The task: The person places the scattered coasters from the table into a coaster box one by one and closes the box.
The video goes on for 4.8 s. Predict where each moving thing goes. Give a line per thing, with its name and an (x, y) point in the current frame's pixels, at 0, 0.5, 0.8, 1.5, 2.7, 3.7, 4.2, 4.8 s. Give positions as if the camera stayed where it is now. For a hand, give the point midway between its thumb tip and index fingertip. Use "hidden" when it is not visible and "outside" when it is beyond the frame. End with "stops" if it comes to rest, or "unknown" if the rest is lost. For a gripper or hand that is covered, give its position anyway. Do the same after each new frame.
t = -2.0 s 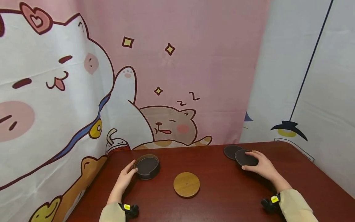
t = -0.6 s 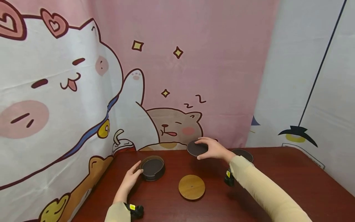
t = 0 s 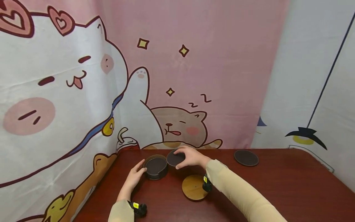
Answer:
dark round coaster: (176, 158) (167, 161) (163, 163) (155, 164) stops
dark round coaster: (246, 158) (246, 158) (246, 158) (246, 158) hidden (244, 157) (246, 152) (234, 143)
right hand: (178, 161) (169, 165) (166, 166) (164, 166) (234, 150) (248, 158) (249, 155) (237, 146)

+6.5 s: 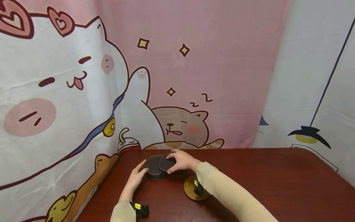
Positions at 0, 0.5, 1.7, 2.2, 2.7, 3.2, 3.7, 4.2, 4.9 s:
dark round coaster: (168, 162) (160, 162) (157, 164) stops
round wooden lid: (196, 187) (196, 187) (196, 187) (196, 187) (196, 187) (197, 187) (197, 184) (198, 178) (200, 163)
right hand: (171, 166) (164, 167) (167, 165) (189, 177) (198, 190) (199, 192) (199, 188) (200, 182) (202, 169)

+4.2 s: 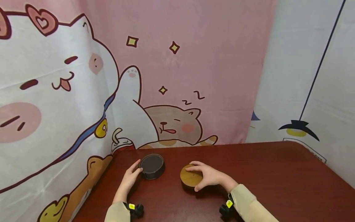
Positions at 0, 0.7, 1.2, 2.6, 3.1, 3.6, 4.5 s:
round wooden lid: (192, 176) (194, 161) (195, 150) (176, 154) (163, 158) (156, 161) (150, 162)
right hand: (194, 180) (196, 166) (198, 155) (177, 158) (164, 162) (157, 165) (151, 165)

